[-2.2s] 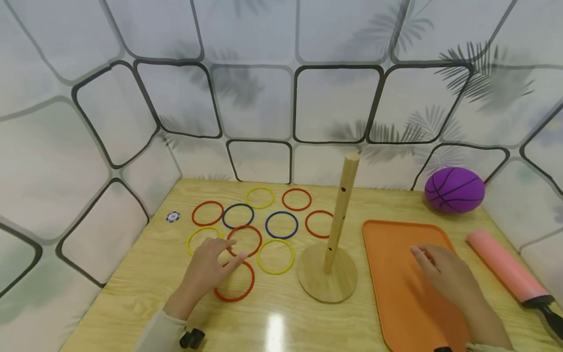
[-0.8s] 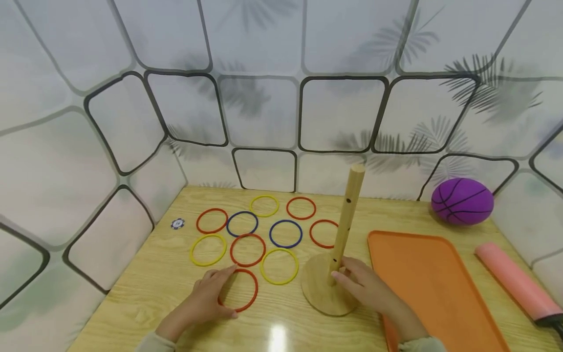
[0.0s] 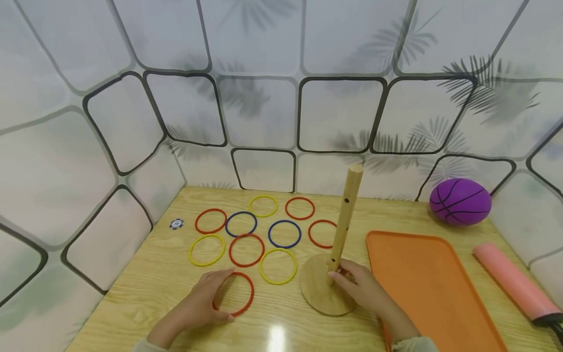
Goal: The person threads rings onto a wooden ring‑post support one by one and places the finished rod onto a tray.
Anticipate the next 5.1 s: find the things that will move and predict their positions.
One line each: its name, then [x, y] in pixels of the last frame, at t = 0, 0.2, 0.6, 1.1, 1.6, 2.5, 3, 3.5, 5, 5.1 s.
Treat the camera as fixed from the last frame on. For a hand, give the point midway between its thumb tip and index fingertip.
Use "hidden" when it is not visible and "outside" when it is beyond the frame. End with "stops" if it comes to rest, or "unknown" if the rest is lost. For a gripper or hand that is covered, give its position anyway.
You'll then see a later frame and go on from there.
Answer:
red plastic ring: [232, 294] [232, 293] [246, 286] [264, 269] [282, 247] [339, 193] [351, 179] [347, 192] [331, 262] [331, 266]
left hand: [236, 292] [236, 291] [248, 284] [264, 267] [281, 244] [336, 189] [348, 175] [346, 187] [328, 254] [327, 258]
right hand: [327, 271] [327, 272] [333, 275] [342, 285] [345, 288] stops

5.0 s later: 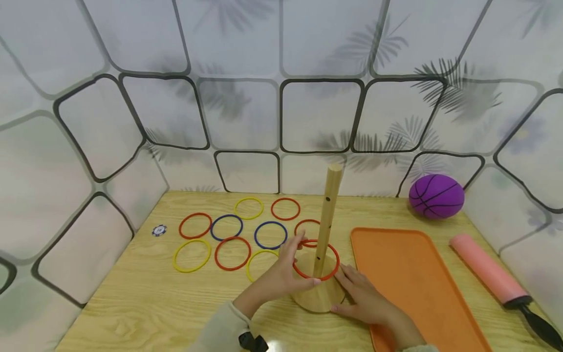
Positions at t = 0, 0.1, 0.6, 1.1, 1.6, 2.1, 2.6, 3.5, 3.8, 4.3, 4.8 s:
red plastic ring: [316, 260] [316, 264] [314, 273] [314, 280] [317, 288] stops
left hand: [312, 253] [312, 257] [312, 267] [315, 274] [313, 284] [309, 285] [272, 265] [195, 246] [190, 246] [193, 255] [193, 255]

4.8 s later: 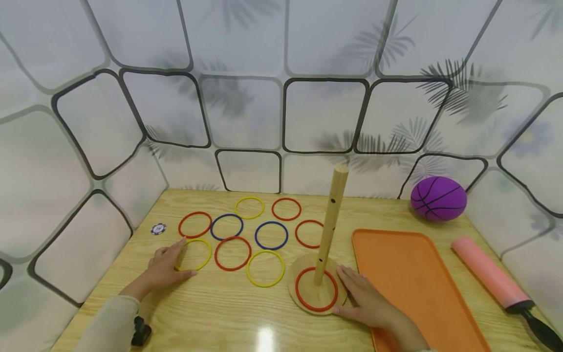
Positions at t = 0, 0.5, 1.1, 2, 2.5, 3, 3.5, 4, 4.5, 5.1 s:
yellow plastic ring: [193, 255] [192, 257] [186, 264] [210, 250] [235, 237] [250, 213] [264, 188] [292, 162] [328, 170] [327, 203]
left hand: [193, 254] [191, 257] [184, 259] [210, 244] [235, 233] [246, 208] [257, 181] [284, 156] [320, 161] [321, 195]

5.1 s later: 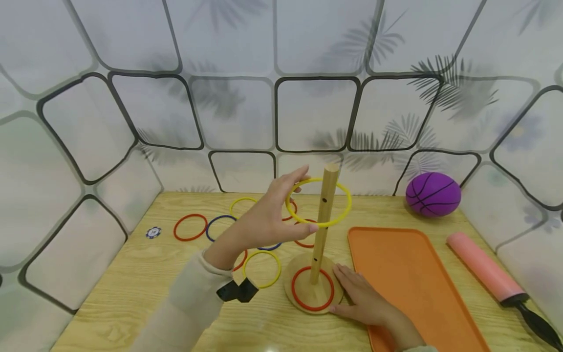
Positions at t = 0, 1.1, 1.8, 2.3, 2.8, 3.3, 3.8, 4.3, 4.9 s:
yellow plastic ring: [318, 202] [315, 265] [314, 283] [313, 285] stops
left hand: [312, 195] [309, 259] [310, 279] [310, 286] [309, 288] [309, 287] [284, 264] [233, 241] [203, 226]

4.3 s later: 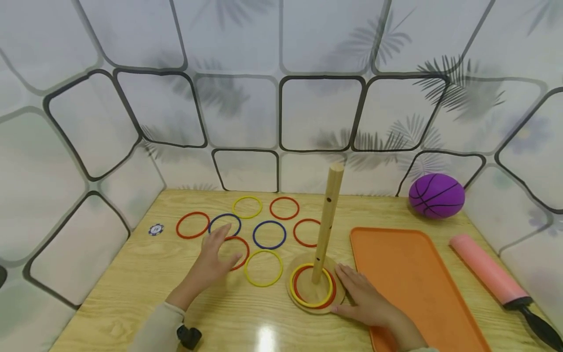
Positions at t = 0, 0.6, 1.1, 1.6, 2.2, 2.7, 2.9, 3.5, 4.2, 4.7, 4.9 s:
red plastic ring: [193, 225] [193, 225] [193, 225] [193, 225] [195, 224] [195, 223] [199, 223] [211, 224] [241, 215] [260, 194] [269, 189]
left hand: [235, 239] [205, 223] [203, 221] [194, 223] [194, 223] [197, 222] [200, 221] [214, 223] [243, 214] [260, 195] [269, 192]

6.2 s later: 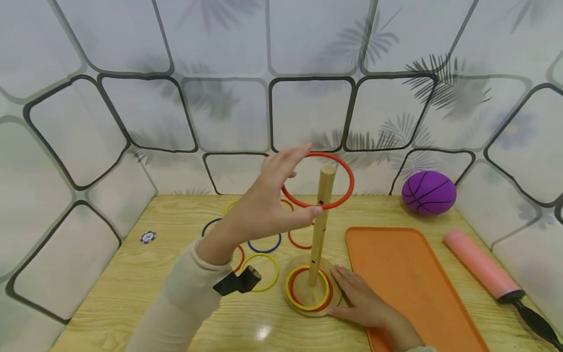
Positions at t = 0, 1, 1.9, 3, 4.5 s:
red plastic ring: [317, 181] [321, 240] [310, 277] [309, 284] [308, 286]
left hand: [316, 179] [318, 236] [309, 273] [301, 276] [213, 243]

